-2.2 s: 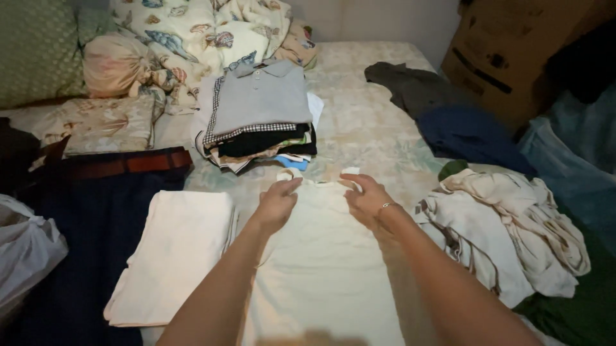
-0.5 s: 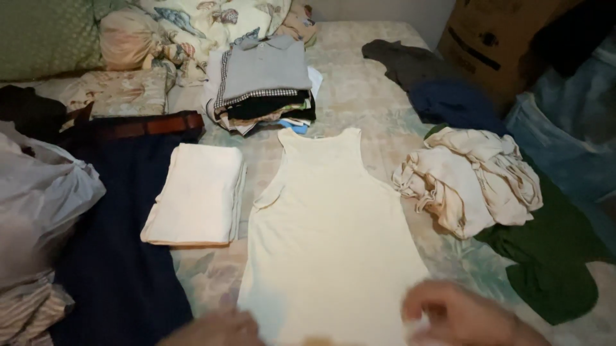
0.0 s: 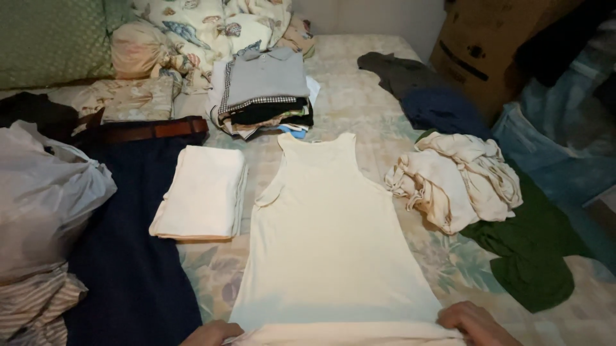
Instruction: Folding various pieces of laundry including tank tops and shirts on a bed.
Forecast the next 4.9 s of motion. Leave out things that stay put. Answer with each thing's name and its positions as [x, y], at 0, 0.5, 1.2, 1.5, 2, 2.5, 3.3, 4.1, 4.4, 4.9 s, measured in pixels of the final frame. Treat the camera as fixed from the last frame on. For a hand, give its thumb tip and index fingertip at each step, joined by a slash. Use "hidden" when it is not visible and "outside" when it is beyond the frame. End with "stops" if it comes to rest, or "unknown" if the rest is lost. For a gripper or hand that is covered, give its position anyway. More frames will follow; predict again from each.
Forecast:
cream tank top: [329, 245] [328, 255] [320, 220] [320, 227] [323, 219] [324, 234] [319, 236] [293, 229] [281, 237] [282, 239]
left hand: [236, 341]/[241, 335] outside/[217, 344] [278, 194]/[276, 193] [291, 161]/[277, 160] [288, 148]/[285, 142] [278, 240]/[277, 242] [268, 238]/[242, 235] [261, 263]/[248, 252] [262, 259]/[255, 257] [268, 265]/[246, 263]
right hand: [447, 335]/[444, 323] [470, 336]/[453, 322] [379, 179]/[379, 176] [349, 161]/[359, 157] [360, 155]/[360, 144] [387, 230]/[394, 228] [376, 222]/[370, 214] [246, 221]/[261, 206] [271, 203]/[271, 193] [262, 199]/[264, 195]

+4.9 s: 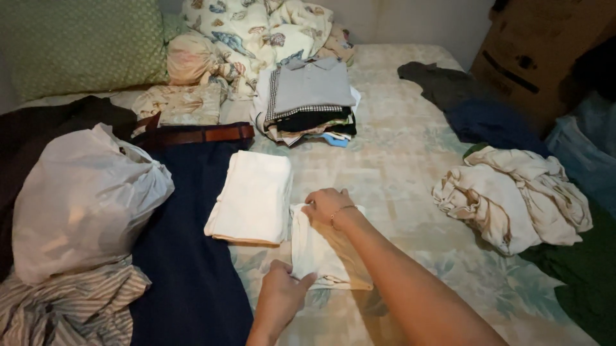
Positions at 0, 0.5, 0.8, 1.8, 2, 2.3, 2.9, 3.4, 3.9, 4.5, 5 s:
cream tank top: [322, 250] [323, 253] [325, 250] [332, 250] [330, 252] [330, 254] [311, 224] [223, 133] [233, 182] [251, 182] [282, 165]
white tank top: [539, 178] [539, 178] [539, 178] [539, 178] [539, 178] [539, 178] [539, 178] [539, 178] [539, 178] [539, 178] [522, 168]
left hand: [313, 276]/[289, 272] [343, 313]/[344, 276] [281, 252]/[281, 228] [275, 234]/[266, 210] [269, 245]/[270, 213] [290, 266]/[293, 232] [314, 280]/[314, 227] [207, 194]/[225, 159] [224, 220]/[240, 207] [271, 194]/[266, 170] [275, 209]/[271, 181]
right hand: [306, 209]/[307, 204] [303, 216]/[309, 196] [309, 214]/[314, 192] [343, 257]/[339, 252] [341, 255]/[333, 257] [351, 241]/[342, 245] [333, 205]/[316, 211] [289, 123]/[271, 123] [271, 212]/[266, 213] [309, 236]/[317, 240] [522, 168]/[519, 164]

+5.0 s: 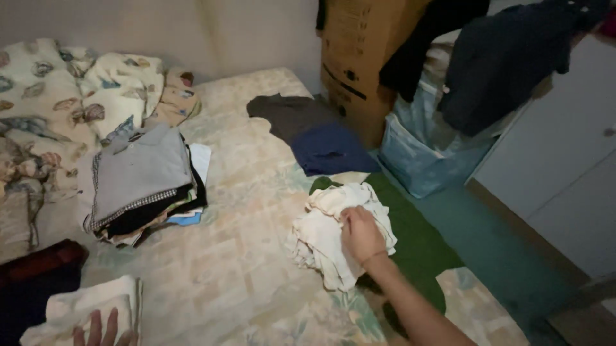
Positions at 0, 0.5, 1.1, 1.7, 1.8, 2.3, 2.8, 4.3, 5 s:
cream tank top: [87, 325] [58, 323] outside stops
white tank top: [358, 204] [352, 200] [352, 201] [350, 202] [341, 196] [246, 216] [225, 266] [209, 268] [191, 264]
left hand: [131, 333]/[115, 305] [152, 337]/[140, 304] [138, 325]/[127, 295] [126, 328]/[126, 307] [132, 301]/[126, 281] [206, 253]/[209, 228] [156, 275]/[189, 253] [170, 266]/[146, 227] [105, 196]/[117, 191]
right hand: [346, 221]/[344, 217] [334, 217]/[333, 202] [332, 219]/[333, 208] [338, 175]/[341, 169] [327, 163]/[330, 154] [255, 173]/[253, 182] [241, 222]/[237, 216] [205, 204]/[201, 204] [180, 192]/[171, 189]

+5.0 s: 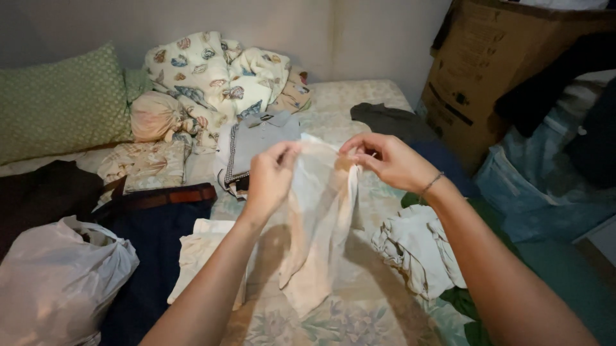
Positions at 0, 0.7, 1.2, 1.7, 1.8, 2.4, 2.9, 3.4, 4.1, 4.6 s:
white tank top: [318, 221] [326, 202] [320, 159] [309, 99] [309, 92] [329, 137] [304, 161] [351, 172] [337, 167] [313, 177]
left hand: [295, 150]/[298, 149] [312, 183]/[299, 179] [218, 137]/[220, 127] [163, 44]/[176, 35] [158, 45]/[172, 39] [169, 36]/[159, 24] [361, 40]/[376, 40] [355, 63]/[356, 63] [237, 133]/[244, 123] [194, 137]/[210, 131]
right hand: [353, 159]/[343, 156] [342, 131]/[345, 136] [421, 82]/[419, 79] [463, 17]/[452, 7] [469, 15]/[455, 8] [466, 29]/[451, 42] [367, 99]/[375, 103] [361, 78]/[367, 67] [414, 93]/[416, 84] [428, 121]/[427, 116]

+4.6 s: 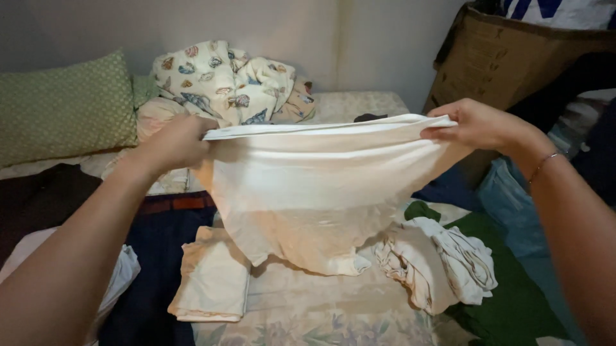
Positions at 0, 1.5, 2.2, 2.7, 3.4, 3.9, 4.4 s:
white tank top: [313, 187] [319, 238] [321, 291] [322, 301] [315, 270] [315, 264] [316, 251]
left hand: [201, 148]/[216, 142] [220, 267]/[240, 247] outside outside [287, 235]/[273, 229] [292, 198]/[294, 198] [291, 181]/[289, 173]
right hand: [422, 136]/[422, 132] [418, 270]/[395, 258] outside outside [339, 230]/[347, 227] [335, 201]/[331, 205] [349, 180]/[351, 172]

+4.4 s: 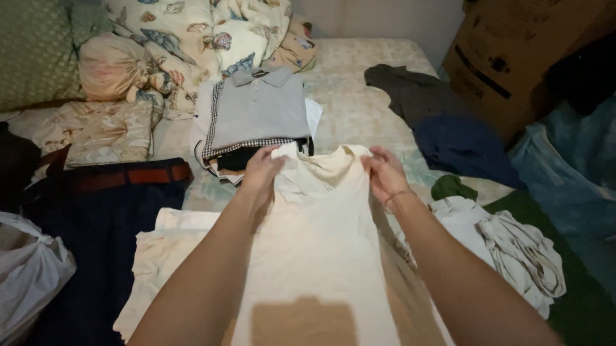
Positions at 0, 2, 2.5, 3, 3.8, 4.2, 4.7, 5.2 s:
white tank top: [318, 250] hidden [322, 269] [318, 255] stops
pile of crumpled white clothes: [501, 250] [501, 250] [501, 250] [501, 250] [483, 251] [489, 222] [495, 223] [494, 233]

